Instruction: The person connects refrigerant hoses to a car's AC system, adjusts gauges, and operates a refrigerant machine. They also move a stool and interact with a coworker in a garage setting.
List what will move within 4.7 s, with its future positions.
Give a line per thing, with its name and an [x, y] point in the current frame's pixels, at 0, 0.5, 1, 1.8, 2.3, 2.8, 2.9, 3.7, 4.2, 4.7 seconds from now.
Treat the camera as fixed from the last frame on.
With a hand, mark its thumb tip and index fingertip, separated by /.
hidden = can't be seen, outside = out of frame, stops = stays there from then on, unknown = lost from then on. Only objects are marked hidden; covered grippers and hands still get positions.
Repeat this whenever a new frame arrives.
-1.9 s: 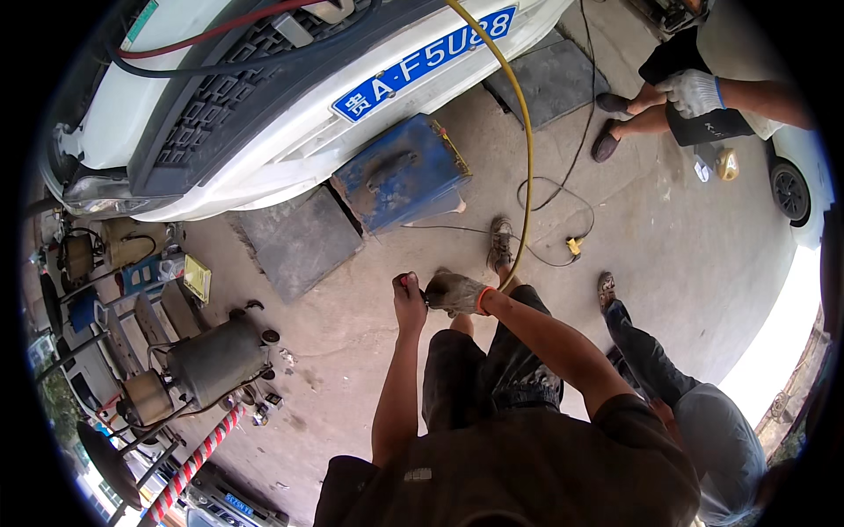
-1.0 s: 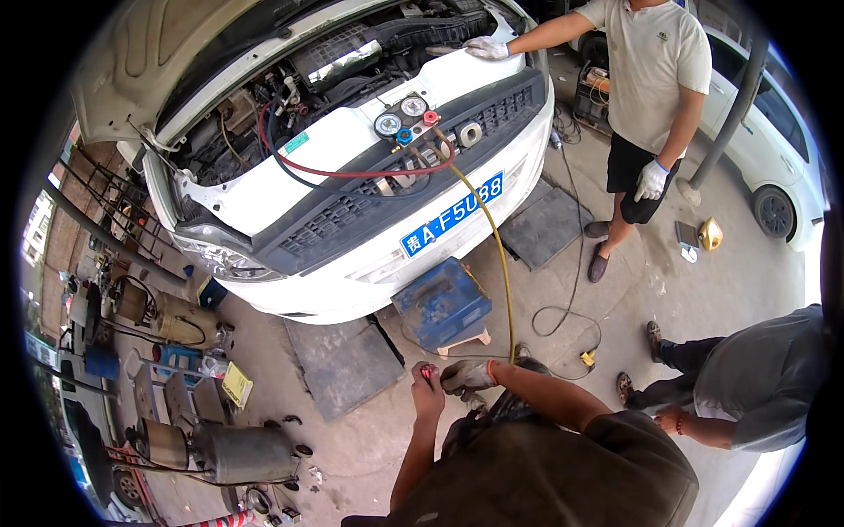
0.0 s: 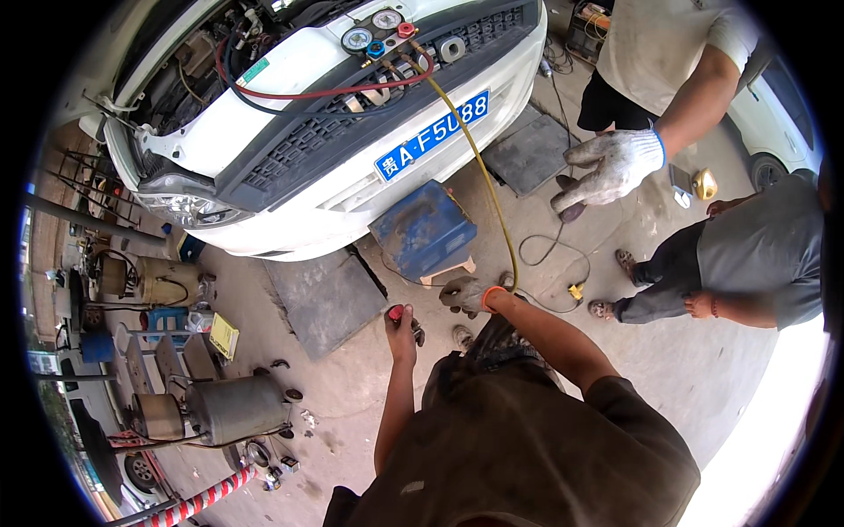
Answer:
metal quick coupler with red knob: [402, 319] [417, 321] [447, 228] [447, 219] [415, 211] [402, 216] [402, 217] [404, 214] [402, 216] [397, 215]
yellow refrigerant hose: [487, 178] [518, 141] [465, 149] [490, 161] [500, 153] [396, 92] [395, 96] [507, 205] [490, 178] [511, 196]
left hand: [406, 307]/[403, 311] [429, 314]/[416, 313] [423, 217]/[444, 217] [437, 209]/[447, 207] [410, 194]/[416, 203] [398, 198]/[398, 205] [397, 200]/[397, 206] [399, 197]/[401, 205] [395, 197]/[399, 206] [391, 196]/[394, 205]
right hand: [446, 302]/[446, 302] [490, 237]/[489, 234] [480, 230]/[484, 230] [473, 234]/[471, 231] [470, 229]/[467, 224] [466, 227]/[465, 224] [465, 228]/[463, 224] [454, 203]/[449, 201] [466, 220]/[463, 221] [472, 200]/[469, 198]

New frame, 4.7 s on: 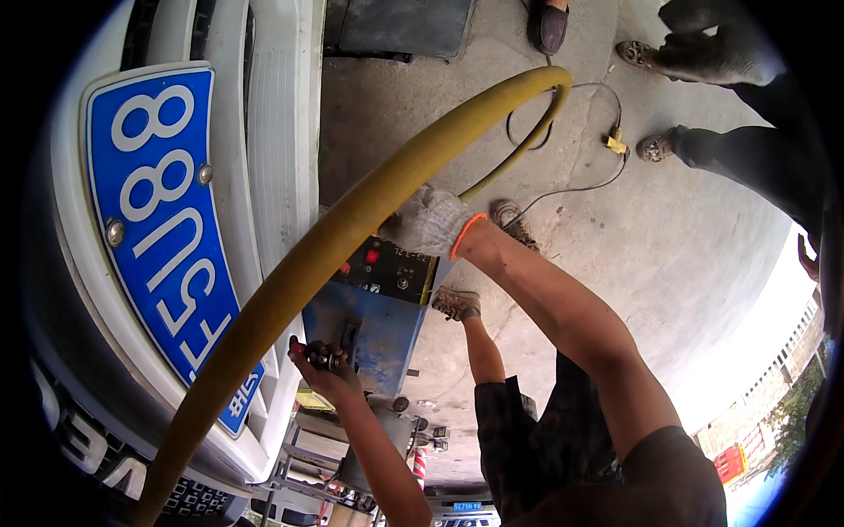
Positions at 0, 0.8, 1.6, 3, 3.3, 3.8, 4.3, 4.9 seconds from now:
metal quick coupler with red knob: [319, 357] [321, 356] [325, 345] [325, 341] [326, 341] stops
yellow refrigerant hose: [448, 132] [288, 106] [483, 90] [468, 79] [444, 70] outside outside outside
left hand: [286, 353]/[300, 339] [293, 353]/[310, 343] [303, 343]/[307, 323] [304, 341]/[305, 319] stops
right hand: [385, 228]/[376, 221] [418, 278]/[403, 274] [426, 264]/[445, 251] [421, 256]/[433, 242] [416, 257]/[425, 241] [412, 262]/[432, 246] [411, 255]/[426, 245] [420, 260]/[426, 245]

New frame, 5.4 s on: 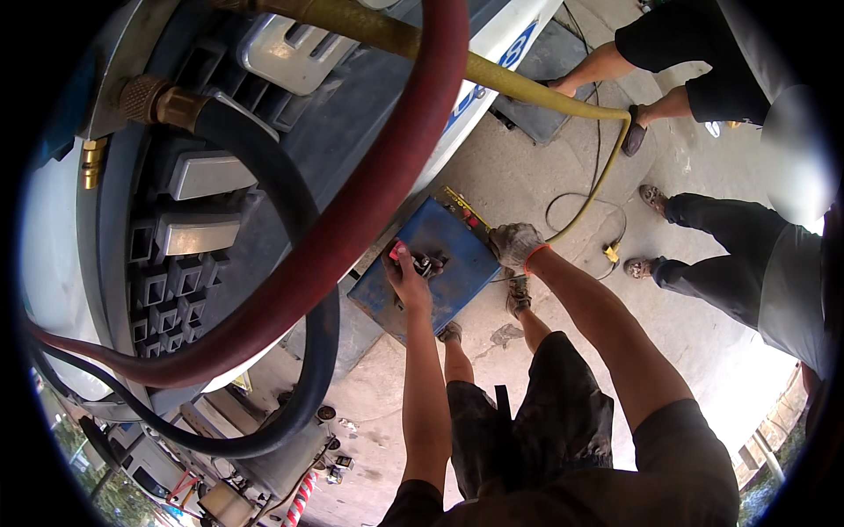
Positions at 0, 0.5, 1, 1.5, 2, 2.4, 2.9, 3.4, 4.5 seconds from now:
metal quick coupler with red knob: [411, 258] [409, 249] [367, 382] [353, 423] [348, 421] [376, 439] [339, 451] [309, 459] [235, 437]
yellow refrigerant hose: [622, 116] [640, 144] [598, 190] stops
left hand: [400, 247]/[401, 242] [412, 243]/[409, 237] [361, 375]/[361, 372] [339, 417]/[346, 416] [333, 415]/[340, 415] [364, 437]/[369, 436] [387, 434]/[389, 432] [306, 452]/[305, 448] [228, 430]/[235, 432]
right hand: [495, 246]/[501, 241] [497, 237]/[509, 240] [151, 45]/outside unknown

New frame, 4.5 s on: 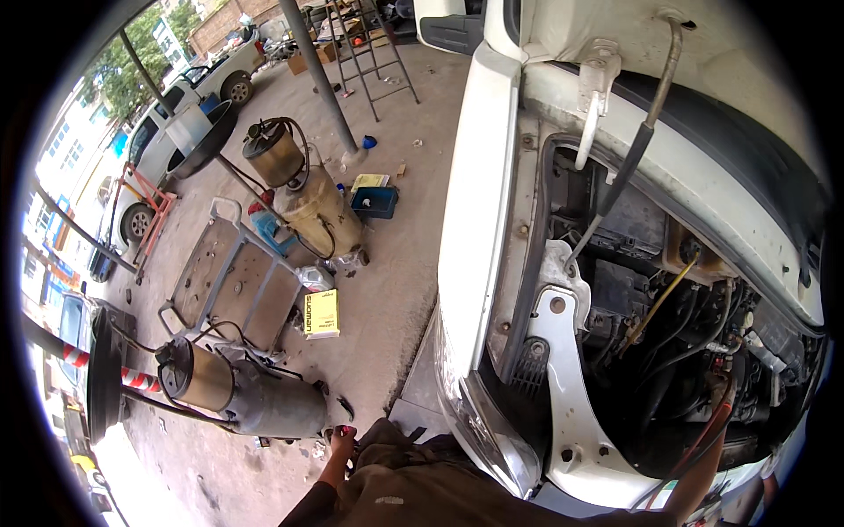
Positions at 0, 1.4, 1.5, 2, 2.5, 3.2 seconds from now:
metal quick coupler with red knob: [347, 435] [383, 505] [379, 519] outside outside [556, 517]
left hand: [355, 430]/[347, 429] [390, 504]/[394, 504] outside/[388, 521] outside outside/[408, 526] [537, 526]/[563, 514]
right hand: [699, 370]/[700, 366] outside/[387, 519] outside/[385, 515] outside outside outside

